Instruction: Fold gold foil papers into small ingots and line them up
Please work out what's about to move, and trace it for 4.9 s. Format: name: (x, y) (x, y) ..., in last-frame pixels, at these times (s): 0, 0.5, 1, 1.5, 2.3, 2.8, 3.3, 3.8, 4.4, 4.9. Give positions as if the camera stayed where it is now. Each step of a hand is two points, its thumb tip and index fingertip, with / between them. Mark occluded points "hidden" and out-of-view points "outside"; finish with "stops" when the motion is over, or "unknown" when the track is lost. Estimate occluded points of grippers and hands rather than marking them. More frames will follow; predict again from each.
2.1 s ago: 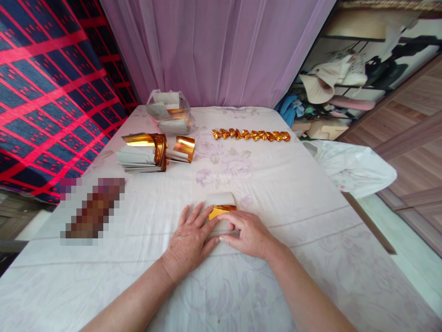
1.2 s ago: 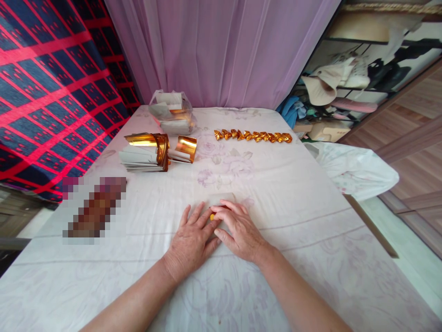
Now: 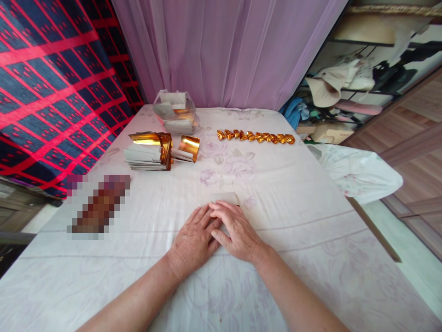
gold foil paper sheet: (222, 205) (223, 210) (223, 210) (222, 209) (222, 208) (222, 210) (221, 212) stops
left hand: (219, 236)/(223, 217) (220, 237)/(223, 217) (221, 238)/(223, 218) (220, 238)/(223, 217) (214, 223)/(219, 215) (213, 219)/(215, 219) (213, 219)/(215, 218) (212, 219)/(213, 220) stops
right hand: (213, 229)/(209, 218) (251, 204)/(238, 197) (253, 202)/(239, 196) (237, 217)/(227, 215) (233, 211)/(227, 212) (228, 217)/(227, 217) (226, 219)/(224, 222) stops

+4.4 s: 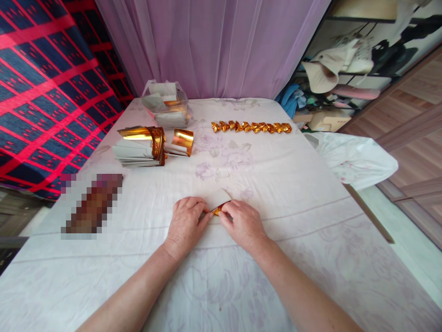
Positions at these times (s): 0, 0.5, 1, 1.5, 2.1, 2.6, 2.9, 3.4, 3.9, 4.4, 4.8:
left hand: (209, 212)/(208, 214) (209, 212)/(208, 214) (210, 211)/(207, 214) (209, 212)/(207, 214) (209, 212)/(206, 214) (208, 212)/(206, 213) (204, 221)/(216, 215) (205, 223)/(216, 214) (204, 223)/(215, 214) (201, 224)/(213, 215) (206, 222)/(214, 215)
right hand: (223, 211)/(224, 218) (223, 211)/(224, 216) (223, 211)/(224, 217) (223, 211)/(224, 217) (223, 211)/(224, 217) (223, 211)/(224, 217) (223, 211)/(224, 217) (223, 211)/(224, 216) (222, 212)/(222, 215) (227, 215)/(224, 216) (227, 216)/(214, 213)

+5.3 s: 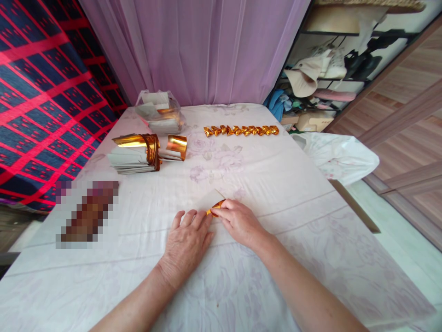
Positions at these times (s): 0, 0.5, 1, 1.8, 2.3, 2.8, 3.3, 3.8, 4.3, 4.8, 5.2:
left hand: (208, 230)/(211, 215) (214, 231)/(212, 217) (210, 226)/(208, 219) (213, 225)/(211, 214) (211, 212)/(211, 208) (211, 210)/(210, 208) (210, 210)/(210, 209) (210, 210)/(211, 210) (210, 211)/(211, 210) (212, 213)/(210, 210) (213, 213)/(210, 210)
right hand: (221, 216)/(209, 212) (219, 215)/(209, 211) (218, 216)/(210, 213) (228, 214)/(216, 211) (224, 216)/(216, 211) (225, 214)/(216, 210) (221, 215)/(218, 214) (220, 207)/(219, 211) stops

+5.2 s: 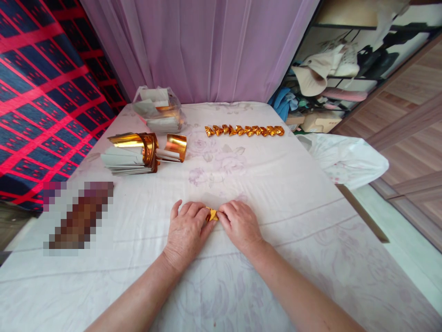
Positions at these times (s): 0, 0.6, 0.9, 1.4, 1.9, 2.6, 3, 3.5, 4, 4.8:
left hand: (213, 219)/(210, 216) (212, 218)/(210, 215) (212, 217)/(209, 215) (211, 217)/(209, 215) (202, 215)/(209, 214) (208, 216)/(212, 214) (212, 218)/(212, 214) (209, 216)/(209, 217) stops
right hand: (220, 210)/(221, 215) (220, 211)/(221, 214) (219, 212)/(221, 213) (226, 211)/(222, 215) (218, 220)/(213, 217) (221, 219)/(217, 217) (223, 218)/(219, 216) (225, 213)/(222, 213) (225, 211)/(224, 214) (225, 209)/(225, 215)

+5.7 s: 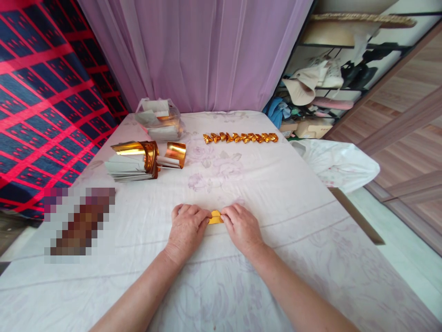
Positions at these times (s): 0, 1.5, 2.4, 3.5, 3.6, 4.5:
left hand: (207, 217)/(211, 217) (207, 215)/(212, 212) (214, 235)/(219, 226) (204, 237)/(208, 226) stops
right hand: (225, 214)/(222, 217) (224, 230)/(224, 209) (222, 240)/(220, 219) (213, 234)/(207, 218) (213, 230)/(207, 218) (217, 244)/(209, 221)

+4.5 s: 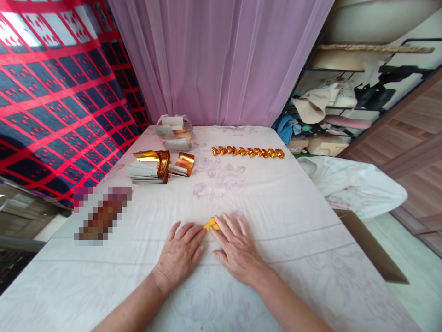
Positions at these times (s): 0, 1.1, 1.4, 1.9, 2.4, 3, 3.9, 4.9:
left hand: (200, 244)/(207, 231) (201, 241)/(208, 230) (200, 239)/(207, 230) (203, 236)/(207, 231) (204, 228)/(206, 219) (202, 227)/(205, 220) (199, 225)/(205, 226) (208, 233)/(206, 224)
right hand: (213, 250)/(208, 227) (215, 236)/(215, 219) (220, 234)/(219, 219) (223, 233)/(222, 219) (218, 225)/(216, 219) (218, 227)/(216, 221) (215, 234)/(212, 230) (216, 234)/(210, 228)

